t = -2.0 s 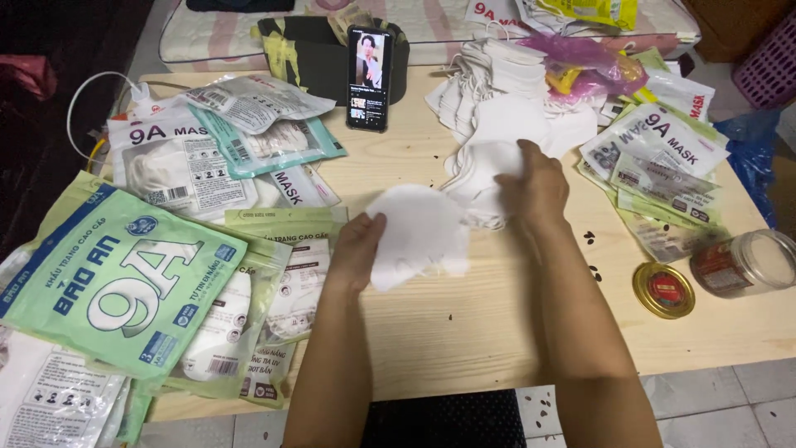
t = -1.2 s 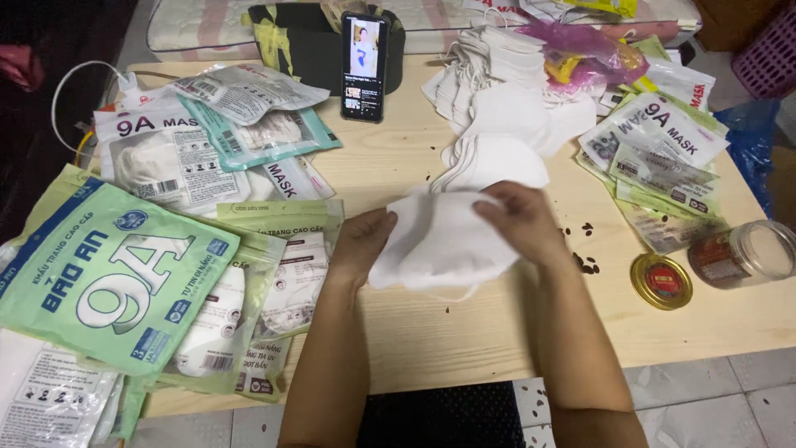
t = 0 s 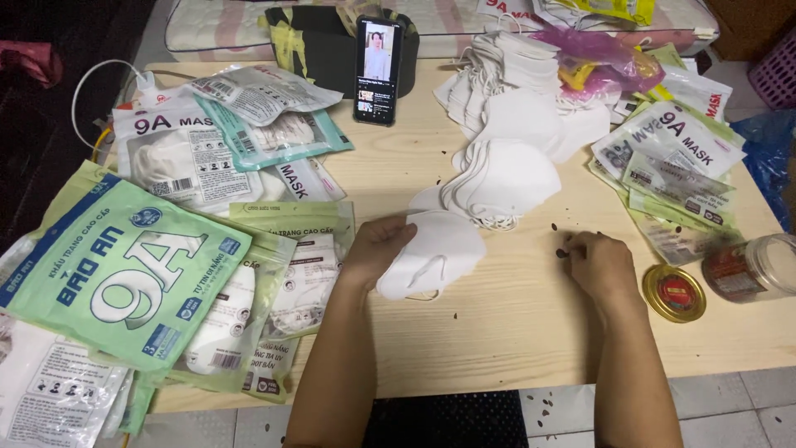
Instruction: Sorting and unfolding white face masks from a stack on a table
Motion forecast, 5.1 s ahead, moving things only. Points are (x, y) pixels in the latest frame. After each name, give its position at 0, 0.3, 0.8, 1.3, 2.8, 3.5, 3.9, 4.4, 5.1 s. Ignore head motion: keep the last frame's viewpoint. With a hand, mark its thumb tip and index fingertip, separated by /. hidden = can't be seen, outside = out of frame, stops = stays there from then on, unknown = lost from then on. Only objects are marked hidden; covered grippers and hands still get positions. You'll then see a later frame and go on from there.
left hand: (415, 227)/(419, 224) (414, 227)/(421, 224) (411, 223)/(416, 223) (408, 223)/(412, 224) (404, 218)/(409, 214) stops
right hand: (575, 251)/(567, 249) (505, 344)/(516, 333) (519, 168)/(524, 171) (521, 188)/(546, 166) (511, 179)/(530, 160) (517, 190)/(542, 166) (529, 179)/(536, 174) (516, 193)/(542, 167) (527, 177)/(533, 176)

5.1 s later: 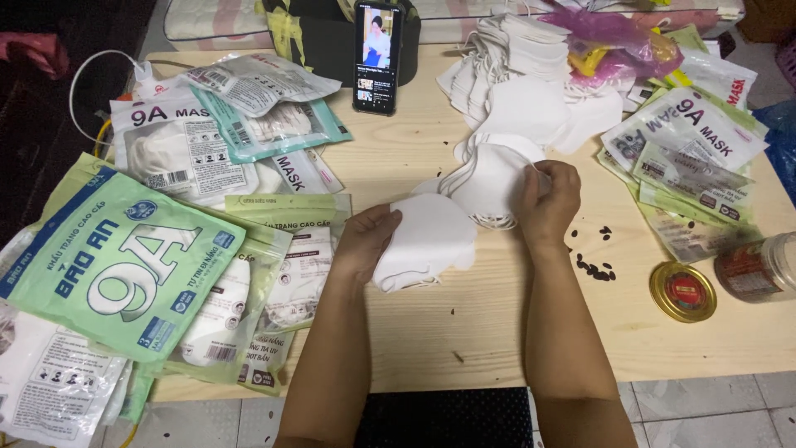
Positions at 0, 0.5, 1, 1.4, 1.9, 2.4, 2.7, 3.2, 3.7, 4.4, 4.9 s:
bunch of white face masks: (423, 240) (422, 240) (422, 240) (423, 241) (422, 241) (421, 242) (421, 240) (423, 242) (421, 243) (421, 255) (429, 257)
white face mask: (496, 178) (496, 172) (493, 177) (494, 175) (493, 172) (490, 180) (515, 162) (426, 234) hidden hidden hidden
right hand: (531, 170)/(538, 169) (513, 176)/(543, 149) (519, 178)/(533, 165) (514, 188)/(529, 164) (512, 189)/(529, 168) (528, 173)/(533, 172) (571, 159)/(578, 161) (455, 198)/(456, 195) (439, 206)/(446, 191) (426, 228)/(429, 219) (437, 234)/(443, 207)

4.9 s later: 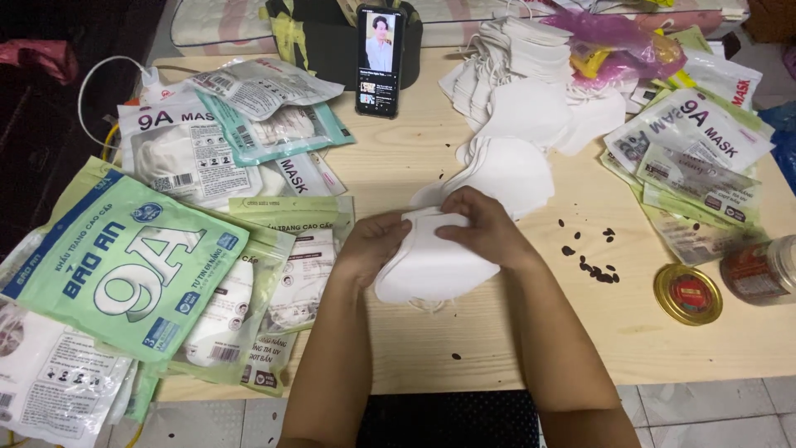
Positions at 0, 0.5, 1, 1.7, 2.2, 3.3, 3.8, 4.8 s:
bunch of white face masks: (432, 259) (398, 220) (377, 222) (398, 214) (411, 240) (424, 253) stops
white face mask: hidden (456, 238) (445, 225) (493, 208) (431, 254) hidden hidden hidden
white face mask: (511, 174) (511, 174) (511, 174) (511, 174) (511, 174) (511, 174) (511, 174) (421, 241)
left hand: (411, 225)/(416, 221) (359, 198)/(358, 193) (348, 204)/(351, 197) (357, 204)/(355, 201) (398, 210)/(401, 199) (403, 221)/(414, 215) (407, 223)/(413, 221) (401, 217)/(407, 211)
right hand: (439, 236)/(445, 209) (506, 176)/(510, 172) (459, 208)/(457, 198) (486, 189)/(486, 184) (427, 218)/(428, 196) (444, 216)/(446, 210) (516, 190)/(558, 157) (448, 213)/(450, 207)

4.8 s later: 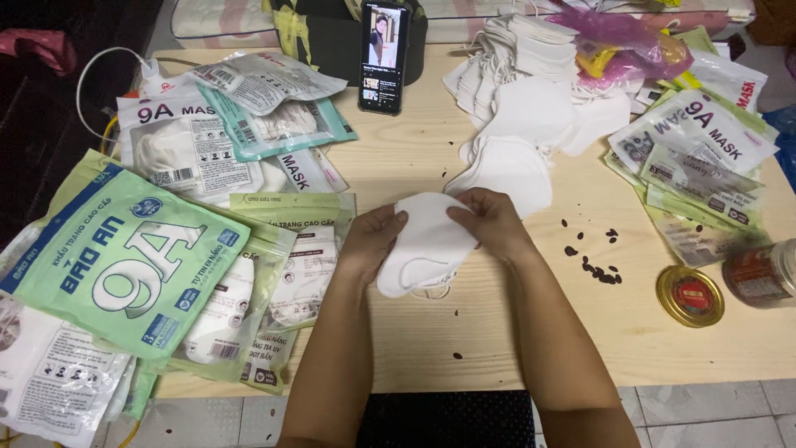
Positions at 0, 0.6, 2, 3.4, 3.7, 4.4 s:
white face mask: (510, 174) (510, 174) (482, 200) hidden hidden hidden
right hand: (451, 211)/(453, 205) (511, 194)/(548, 162) (516, 193)/(538, 169) (569, 269)/(574, 262) unknown

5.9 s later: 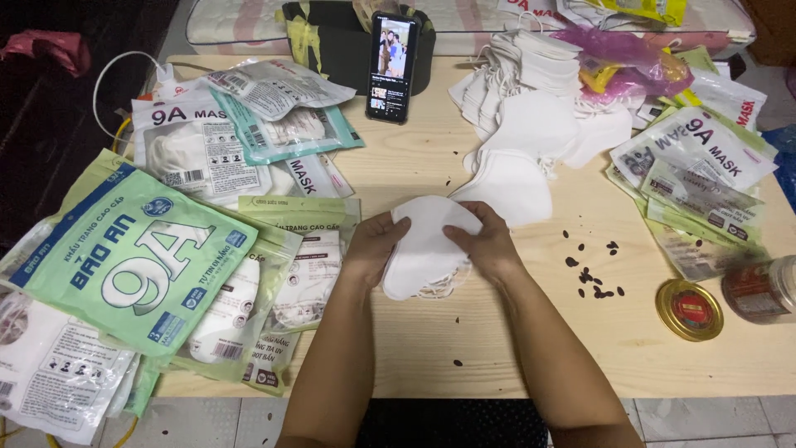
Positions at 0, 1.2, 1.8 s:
white face mask: (510, 187) (484, 209) (432, 245)
right hand: (442, 226)/(454, 207) (535, 187)/(539, 185) (457, 230)/(457, 223)

